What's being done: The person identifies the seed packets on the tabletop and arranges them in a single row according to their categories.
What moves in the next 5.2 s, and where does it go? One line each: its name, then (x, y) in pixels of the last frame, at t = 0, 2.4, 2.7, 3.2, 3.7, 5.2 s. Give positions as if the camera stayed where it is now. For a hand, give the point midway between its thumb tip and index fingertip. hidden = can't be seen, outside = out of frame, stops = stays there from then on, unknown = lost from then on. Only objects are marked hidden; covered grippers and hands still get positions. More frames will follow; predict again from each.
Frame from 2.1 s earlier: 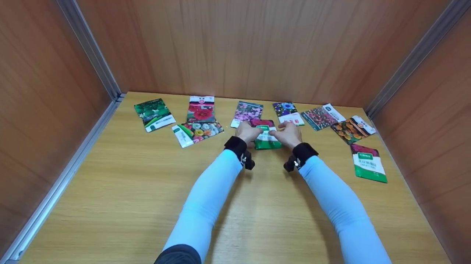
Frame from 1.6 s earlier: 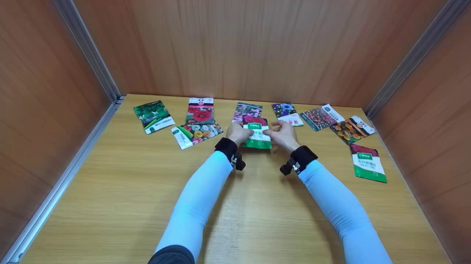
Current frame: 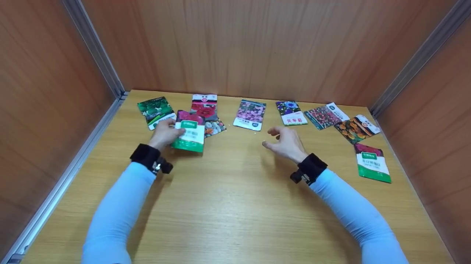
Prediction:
green and white seed packet with magenta flowers: (190, 132) (122, 152) (125, 150) (107, 158) stops
left hand: (178, 127) (114, 147) (118, 146) (132, 137) (144, 134) (185, 135)
right hand: (263, 138) (323, 137) (346, 138) (364, 147) (373, 157) unknown

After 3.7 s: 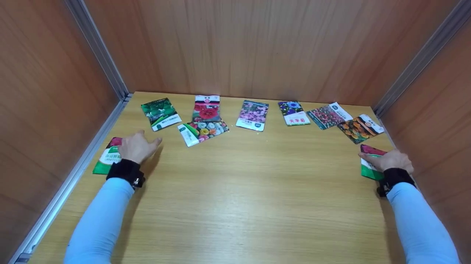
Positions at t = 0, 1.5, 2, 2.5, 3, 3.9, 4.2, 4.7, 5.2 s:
green and white seed packet with magenta flowers: (373, 162) hidden (334, 140) (301, 141) (265, 144) (240, 150) (224, 150) (197, 146) (176, 148)
left hand: (148, 135) (188, 136) (199, 133) (215, 132) (227, 134) (227, 139) (212, 138) (185, 137) (164, 138)

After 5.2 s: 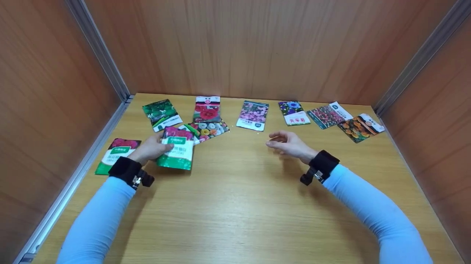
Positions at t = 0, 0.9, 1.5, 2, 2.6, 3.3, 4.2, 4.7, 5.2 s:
green and white seed packet with magenta flowers: (177, 148) (154, 157) (152, 160) (151, 161) (134, 159) stops
left hand: (165, 138) (143, 154) (139, 156) (140, 155) (168, 138) (208, 143) (234, 152) (239, 151) (241, 146)
right hand: (266, 140) (270, 143) (270, 143) (273, 140) (287, 123) (295, 114) (293, 119) unknown

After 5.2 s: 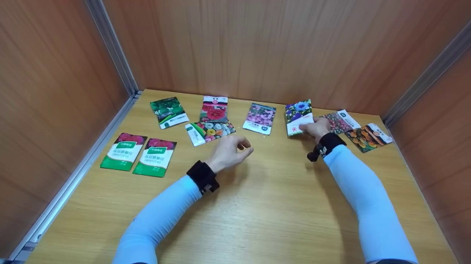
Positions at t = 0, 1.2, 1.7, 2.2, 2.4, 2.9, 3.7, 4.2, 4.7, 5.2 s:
blue cornflower seed packet: (300, 118) (262, 136) (249, 143) (215, 145) (200, 146) (187, 157) (185, 163) stops
left hand: (248, 149) (251, 131) (239, 136) (206, 137) (192, 140) (178, 154) (176, 159) (177, 159) (189, 141) (204, 127)
right hand: (299, 124) (264, 142) (262, 148) (264, 152) (263, 153) (262, 154) (263, 156) (263, 158) (261, 157) (259, 156)

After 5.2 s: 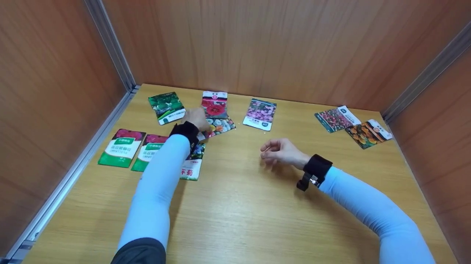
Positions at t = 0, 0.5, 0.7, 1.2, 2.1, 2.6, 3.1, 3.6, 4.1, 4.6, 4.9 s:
blue cornflower seed packet: (193, 161) (193, 161) (193, 161) (193, 161) (193, 161) (193, 161) (191, 163) (183, 156) stops
multicolored flower seed packet: (216, 127) (222, 127) (228, 128) (235, 114) (237, 148) (226, 164) (225, 162) (223, 158) (221, 159) stops
left hand: (204, 123) (211, 117) (215, 111) (216, 101) (220, 150) (211, 165) (197, 151) (219, 169) (218, 162) (182, 116) (179, 119)
right hand: (260, 153) (255, 153) (255, 153) (255, 150) (247, 149) (238, 163) (237, 162) (233, 158) (231, 152) (222, 132) (219, 129)

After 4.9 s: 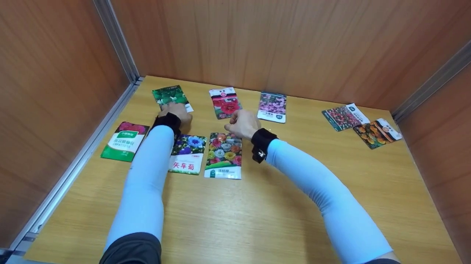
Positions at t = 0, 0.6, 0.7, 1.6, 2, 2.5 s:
green leafy plant seed packet: (172, 100) (179, 108) (180, 108) (186, 104) (200, 94) hidden
left hand: (183, 113) (174, 106) (173, 106) (176, 108) (191, 93) unknown
right hand: (225, 125) (221, 116) (219, 115) (221, 117) (226, 110) unknown

